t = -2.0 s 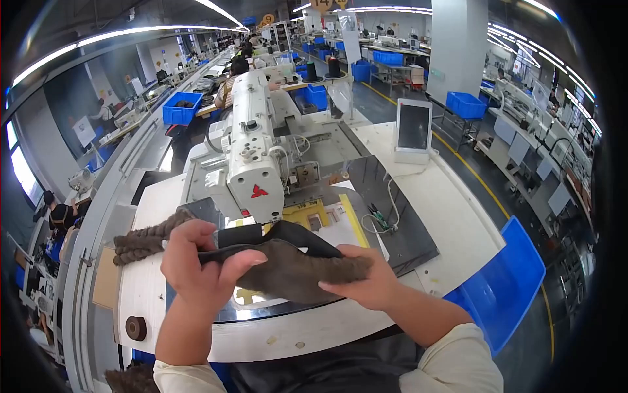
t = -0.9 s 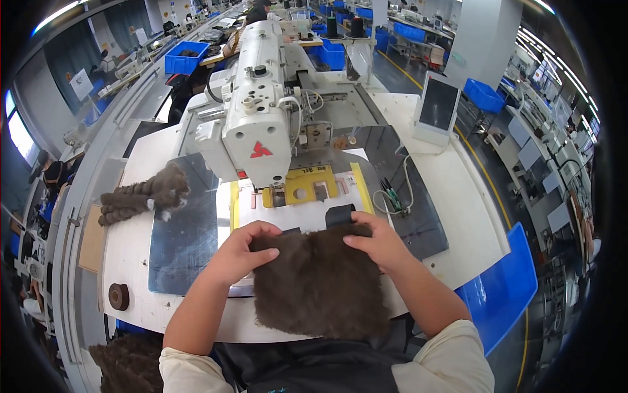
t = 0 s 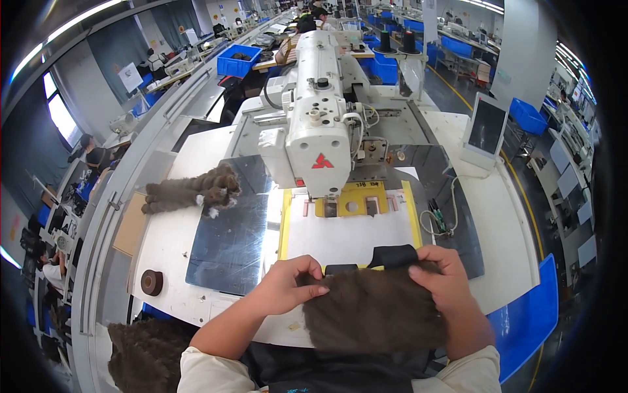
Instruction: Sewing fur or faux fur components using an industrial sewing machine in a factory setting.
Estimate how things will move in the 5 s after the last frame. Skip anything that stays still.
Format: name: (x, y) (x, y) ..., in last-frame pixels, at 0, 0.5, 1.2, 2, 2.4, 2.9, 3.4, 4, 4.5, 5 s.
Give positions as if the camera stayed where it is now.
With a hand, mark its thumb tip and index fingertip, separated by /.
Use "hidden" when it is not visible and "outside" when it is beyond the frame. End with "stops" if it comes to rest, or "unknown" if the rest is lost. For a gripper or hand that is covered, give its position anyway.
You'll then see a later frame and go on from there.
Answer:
brown fur panel with black straps: (375, 309) (352, 306) (351, 303) (354, 271) (358, 282) (353, 273) (352, 280) (351, 279) (354, 274) (350, 275)
left hand: (326, 292)/(317, 280) (319, 262)/(323, 253) (303, 227)/(302, 214) (298, 231)/(288, 217) (318, 257)/(315, 233) (311, 234)/(320, 219) (308, 246)/(321, 230) (311, 246)/(319, 230) (308, 243)/(311, 230) (307, 243)/(313, 225)
right hand: (409, 271)/(406, 265) (387, 257)/(382, 251) (393, 217)/(398, 224) (400, 224)/(405, 215) (395, 253)/(401, 239) (393, 245)/(392, 232) (378, 245)/(378, 224) (401, 240)/(408, 231) (392, 241)/(393, 231) (391, 249)/(387, 226)

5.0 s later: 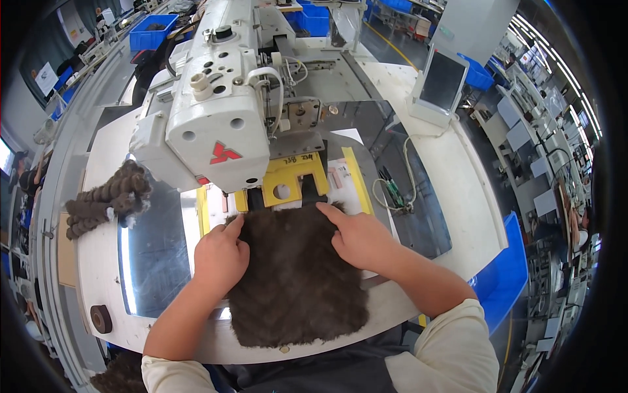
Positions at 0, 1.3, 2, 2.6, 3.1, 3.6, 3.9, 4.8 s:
brown fur panel with black straps: (295, 274) (296, 272) (299, 267) (297, 257) (300, 251) (301, 249) (300, 252) (290, 251)
left hand: (236, 243)/(239, 219) (236, 241)/(236, 213) (236, 231)/(236, 208) (227, 212)/(230, 201) (228, 217)/(230, 206) (225, 220)/(225, 220) (225, 218)/(226, 217) (237, 218)/(234, 217)
right hand: (340, 237)/(330, 207) (340, 232)/(337, 206) (335, 205)/(336, 191) (334, 198)/(332, 182) (337, 210)/(331, 187) (335, 205)/(330, 179) (335, 204)/(331, 177) (347, 204)/(338, 180)

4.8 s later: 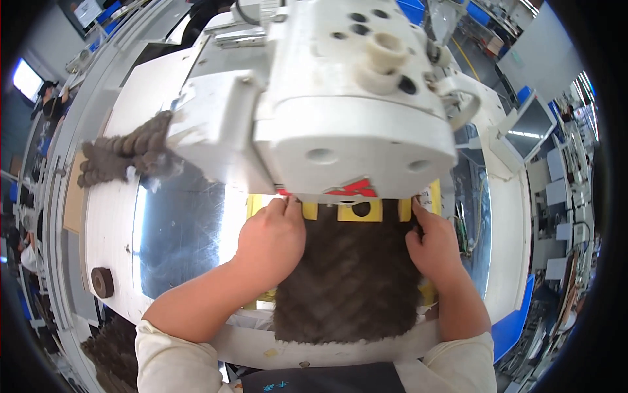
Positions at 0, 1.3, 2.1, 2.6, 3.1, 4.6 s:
brown fur panel with black straps: (348, 273) (352, 279) (359, 285) stops
stuffed brown fur tube: hidden hidden hidden (109, 166) (188, 368) (376, 303)
left hand: (295, 217)/(291, 215) (285, 223)/(288, 196) (192, 164)/(189, 155) (103, 162)/(98, 142) unknown
right hand: (417, 232)/(414, 201) (416, 225)/(414, 197) (415, 223)/(412, 194) (408, 219)/(408, 189) (347, 382)/(358, 319) (375, 320)/(395, 302)

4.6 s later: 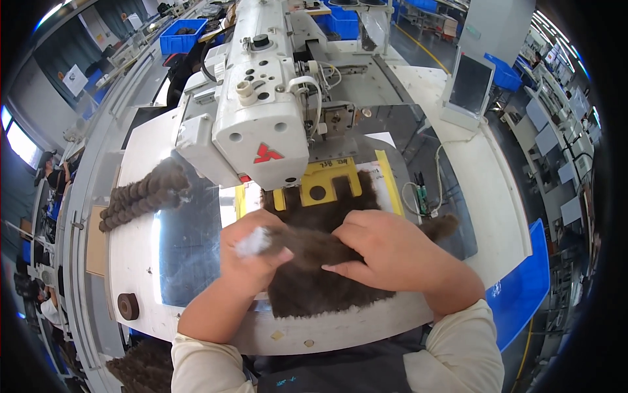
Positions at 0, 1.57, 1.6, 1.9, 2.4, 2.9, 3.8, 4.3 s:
stuffed brown fur tube: (329, 249) (315, 272) (315, 272) (309, 287) (304, 295) (308, 305) stops
green thread snips: (421, 195) (421, 195) (421, 195) (421, 195) (428, 190) (348, 215) (333, 236) (340, 227)
left hand: (296, 256)/(288, 234) (298, 231)/(290, 209) (297, 231)/(289, 208) (304, 232)/(299, 229) (299, 230)/(306, 230) (304, 244)/(310, 236) (304, 260)/(299, 261) (300, 259)/(304, 256)
right hand: (337, 267)/(350, 249) (302, 200)/(315, 198) (300, 200)/(313, 197) (299, 226)/(311, 223) (420, 191)/(434, 191) (349, 214)/(346, 200) (312, 247)/(327, 236) (321, 236)/(335, 226)

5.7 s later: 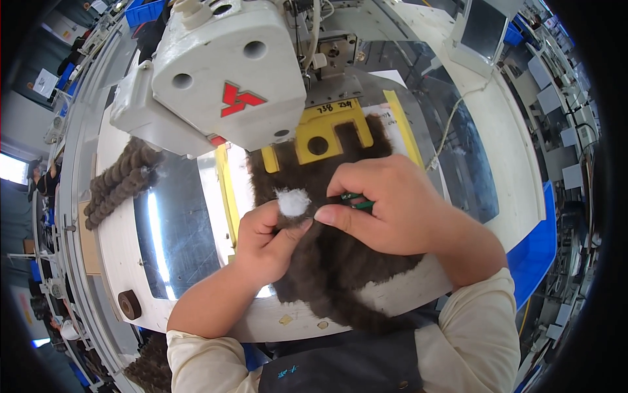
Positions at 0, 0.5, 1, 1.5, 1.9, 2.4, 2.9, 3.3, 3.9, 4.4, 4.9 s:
green thread snips: (348, 202) (340, 212) (330, 215) (354, 196) (352, 206) (352, 207) (356, 203) (354, 209) (360, 210) (383, 189) (356, 201)
left hand: (305, 222)/(308, 215) (300, 225)/(293, 227) (300, 230)/(295, 217) (300, 222)/(305, 211) (315, 237)/(319, 228) (318, 241)/(322, 233) (317, 238)/(319, 232) (320, 241)/(324, 233) (325, 243)/(328, 237) (323, 239)/(318, 239) (306, 224)/(296, 234)
right hand: (326, 216)/(344, 203) (314, 223)/(336, 212) (308, 224)/(332, 217) (331, 202)/(351, 196) (320, 224)/(337, 213) (324, 224)/(340, 215) (329, 218)/(349, 210) (319, 228)/(335, 218) (320, 227)/(339, 219) (328, 201)/(345, 197) (321, 211)/(343, 203)

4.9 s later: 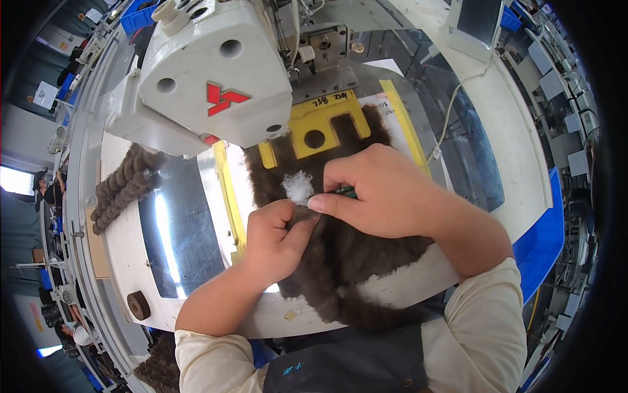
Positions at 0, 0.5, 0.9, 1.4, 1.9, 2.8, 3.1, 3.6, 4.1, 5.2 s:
stuffed brown fur tube: (323, 293) (323, 294) (323, 296) (322, 295) (320, 298) (321, 274) (320, 276) (333, 280) (347, 293) (345, 301)
green thread snips: (341, 193) (340, 197) (340, 197) (339, 161) (349, 159) (519, 126) (524, 137) (518, 137) stops
left hand: (307, 219)/(297, 228) (315, 225)/(294, 233) (318, 228)/(301, 235) (314, 224)/(310, 224) (318, 232)/(318, 224) (306, 202)/(311, 199) (308, 202)/(312, 199) (312, 225)/(311, 207) (314, 297)/(311, 266) (310, 259)/(324, 246)
right hand: (317, 204)/(341, 196) (317, 204)/(343, 203) (317, 207)/(342, 205) (313, 173)/(330, 160) (322, 184)/(328, 173) (521, 86)/(517, 104) (528, 95)/(527, 109) (344, 273)/(349, 236) (332, 269)/(327, 254) (322, 270)/(310, 252)

